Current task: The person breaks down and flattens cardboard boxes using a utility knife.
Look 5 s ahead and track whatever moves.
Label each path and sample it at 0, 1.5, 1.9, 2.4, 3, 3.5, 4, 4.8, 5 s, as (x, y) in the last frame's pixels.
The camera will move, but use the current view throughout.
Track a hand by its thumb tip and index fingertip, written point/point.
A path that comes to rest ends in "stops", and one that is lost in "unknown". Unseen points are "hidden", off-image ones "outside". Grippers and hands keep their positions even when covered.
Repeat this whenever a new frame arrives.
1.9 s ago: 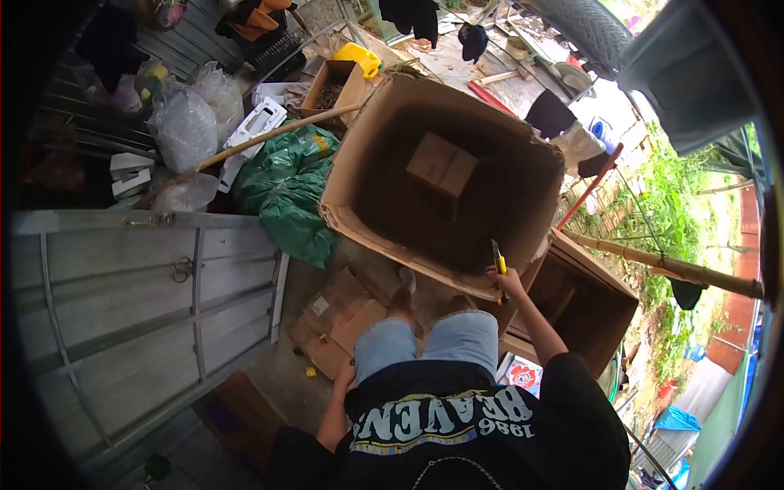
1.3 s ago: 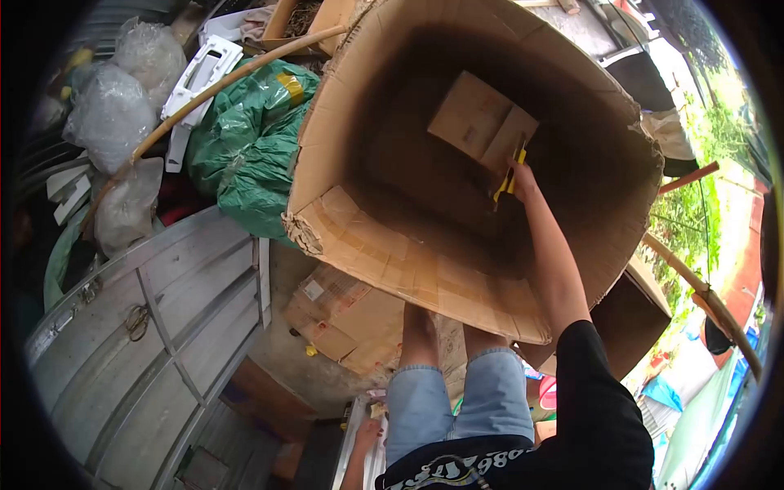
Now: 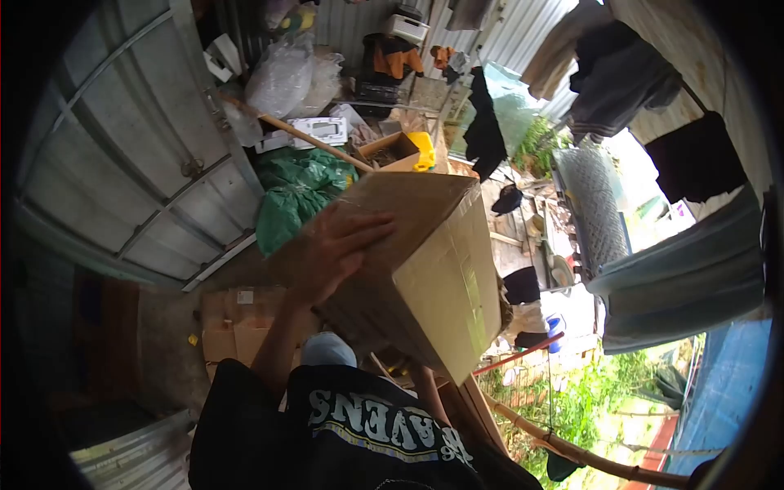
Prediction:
yellow utility knife: hidden (387, 265) (387, 265) (407, 287) (494, 339) (404, 293) (385, 306) (416, 327) (411, 331)
small cardboard box with blue and red print: (404, 269) (314, 298) (316, 300) (325, 301) (333, 301) (319, 296) (306, 289) (347, 287) (339, 279)
left hand: (370, 264)/(389, 226) (353, 229)/(356, 225) (358, 233)/(359, 233) (377, 235)/(374, 235) (389, 240)/(386, 242) (374, 271)/(371, 254) (372, 317)/(369, 280) (302, 248)/(285, 232) (295, 238)/(280, 228)
right hand: (437, 367)/(442, 359) (386, 272)/(395, 265) (389, 275)/(396, 263) (413, 297)/(417, 275) (489, 344)/(492, 325) (393, 295)/(393, 298) (377, 305)/(371, 307) (414, 324)/(414, 327) (411, 327)/(411, 329)

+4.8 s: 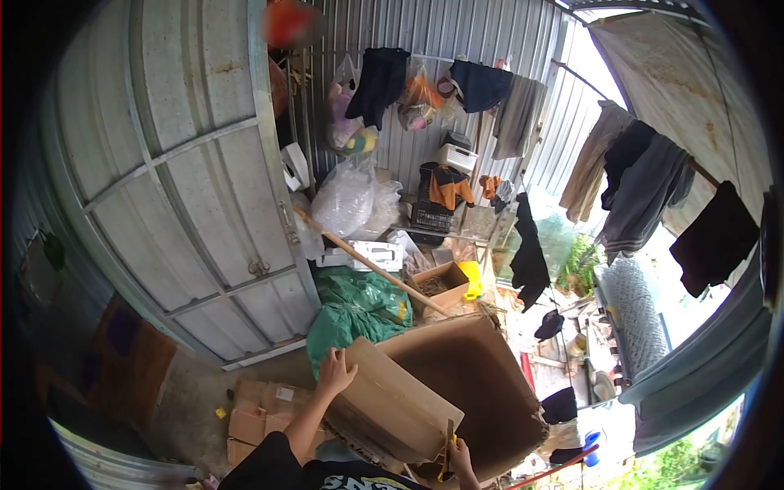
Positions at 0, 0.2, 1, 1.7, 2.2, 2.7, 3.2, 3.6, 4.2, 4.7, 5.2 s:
yellow utility knife: (451, 445) (446, 447) (422, 427) (409, 354) (357, 320) (352, 320) (365, 320) (356, 316) (355, 316) (367, 319) (376, 329)
small cardboard box with blue and red print: (392, 404) (387, 398) (359, 365) (365, 354) (372, 363) (372, 363) (369, 363) (369, 363) (366, 363) (363, 359) (371, 359)
left hand: (356, 365)/(342, 349) (351, 356)/(338, 345) (321, 316)/(319, 313) (341, 310)/(343, 296) (348, 322)/(343, 311) (349, 320)/(344, 310) (348, 318)/(343, 308) (348, 316)/(344, 306) (345, 314)/(341, 306) (340, 320)/(338, 312) (353, 316)/(349, 303)
right hand: (449, 442)/(449, 444) (446, 443)/(446, 446) (413, 425)/(419, 431) (403, 358)/(413, 361) (356, 324)/(362, 322) (350, 321)/(358, 322) (360, 319)/(367, 321) (352, 317)/(360, 318) (352, 318)/(360, 318) (360, 318)/(367, 319) (372, 330)/(381, 332)

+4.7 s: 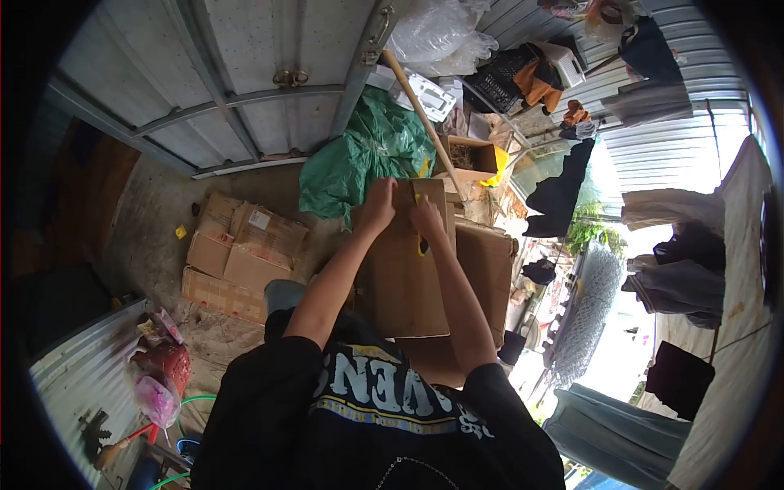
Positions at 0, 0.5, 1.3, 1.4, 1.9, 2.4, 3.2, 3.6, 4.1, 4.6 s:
yellow utility knife: (420, 206) (429, 227) (445, 199) (431, 196) (431, 201) (444, 274) (447, 346) (442, 339) (445, 337) (439, 360)
small cardboard box with blue and red print: (404, 263) (408, 259) (403, 259) (400, 261) (411, 261) (417, 260) (430, 278) (427, 286) (428, 287) (435, 293)
left hand: (391, 198)/(394, 189) (405, 195)/(405, 174) (396, 194)/(395, 193) (395, 188)/(394, 190) (394, 187)/(394, 194) (414, 213)/(421, 196) (402, 323)/(441, 308) (393, 320)/(435, 306) (400, 326)/(437, 314) (402, 322)/(431, 314)
right hand: (413, 202)/(419, 205) (425, 227)/(431, 232) (423, 204)/(443, 206) (409, 209)/(438, 198) (411, 210)/(443, 199) (422, 286)/(452, 264) (442, 344)/(446, 341) (440, 338)/(440, 342) (441, 341)/(444, 343) (440, 361)/(434, 362)

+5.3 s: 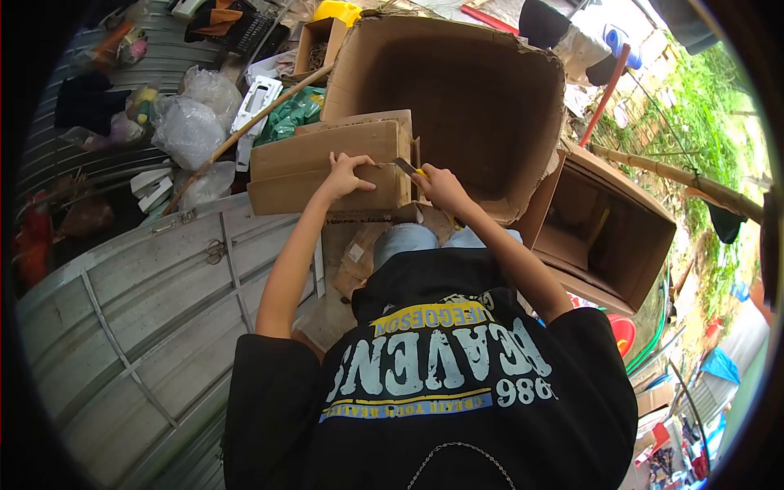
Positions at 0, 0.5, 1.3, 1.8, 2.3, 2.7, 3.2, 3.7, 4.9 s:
yellow utility knife: (419, 175) (419, 206) (395, 178) (401, 184) (406, 200) (409, 184) (366, 228) (382, 212) (697, 339)
small cardboard box with blue and red print: (333, 168) (334, 167) (313, 186) (317, 178) (320, 178) (318, 184) (307, 168) (306, 168) (331, 202)
left hand: (374, 189)/(373, 168) (372, 188)/(370, 168) (354, 256)/(355, 249) (347, 196)/(350, 143) (340, 195)/(345, 145) (325, 159)/(343, 147) (347, 116)/(351, 127) (315, 169)/(307, 174) (58, 143)/(86, 75)
right hand: (414, 175)/(424, 181) (416, 208)/(425, 206) (374, 182)/(397, 168) (384, 198)/(403, 184) (387, 206)/(411, 199) (393, 189)/(416, 181) (356, 243)/(361, 231) (359, 223)/(365, 219) (718, 313)/(706, 290)

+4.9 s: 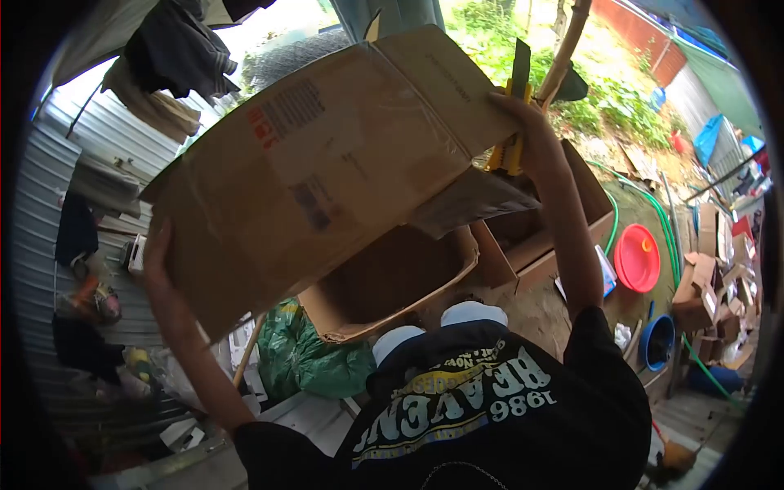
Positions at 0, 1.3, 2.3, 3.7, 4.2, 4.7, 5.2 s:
yellow utility knife: (517, 110) (518, 190) (538, 220) (493, 282) (509, 355) (543, 355) (501, 404)
small cardboard box with blue and red print: (331, 178) (468, 254) (448, 293) (538, 334) (573, 374) (588, 370) (560, 412)
left hand: (161, 229)/(164, 211) (437, 328)/(425, 313) (452, 241)/(443, 241) (515, 313)/(506, 306) (607, 429)/(564, 451) (625, 398)/(603, 391) (603, 438)/(587, 443)
right hand: (497, 94)/(489, 102) (510, 202)/(512, 200) (525, 239)/(520, 236) (492, 296)/(484, 288) (513, 364)/(511, 351) (544, 359)/(538, 357) (505, 399)/(499, 396)

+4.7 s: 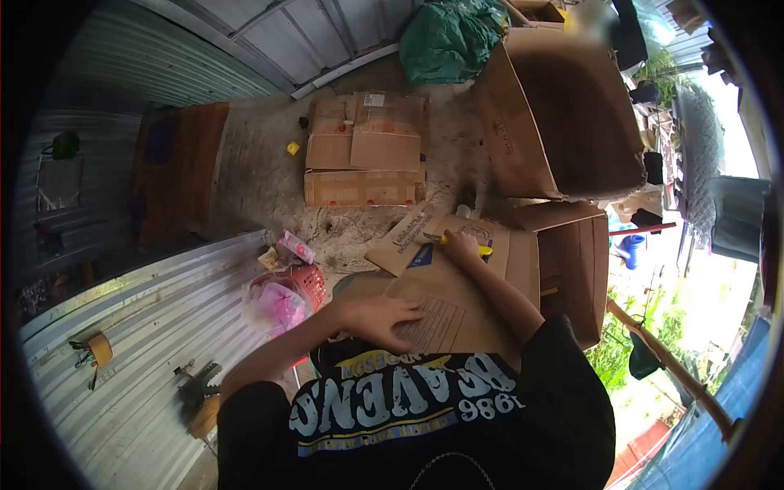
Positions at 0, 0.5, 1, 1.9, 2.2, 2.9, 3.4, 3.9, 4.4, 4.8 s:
yellow utility knife: (451, 241) (414, 174) (373, 107) (432, 147) (433, 142) (425, 140) (442, 101) (505, 88) (496, 119) (462, 162)
small cardboard box with blue and red print: (453, 288) (405, 240) (291, 150) (348, 163) (349, 164) (350, 159) (338, 106) (338, 106) (338, 106) hidden
left hand: (404, 342)/(420, 307) (337, 306)/(346, 276) (314, 203)/(298, 184) (372, 186)/(352, 194) (376, 186)/(353, 185) (373, 190)/(354, 180) (412, 143)/(411, 144) (420, 60)/(420, 62) (284, 57)/(284, 63) (324, 48)/(329, 50)
right hand: (447, 241)/(448, 236) (422, 179)/(424, 174) (350, 98)/(354, 103) (422, 140)/(424, 142) (421, 139)/(427, 136) (416, 139)/(420, 139) (441, 107)/(444, 99) (503, 93)/(503, 91) (489, 123)/(490, 124) (450, 162)/(452, 169)

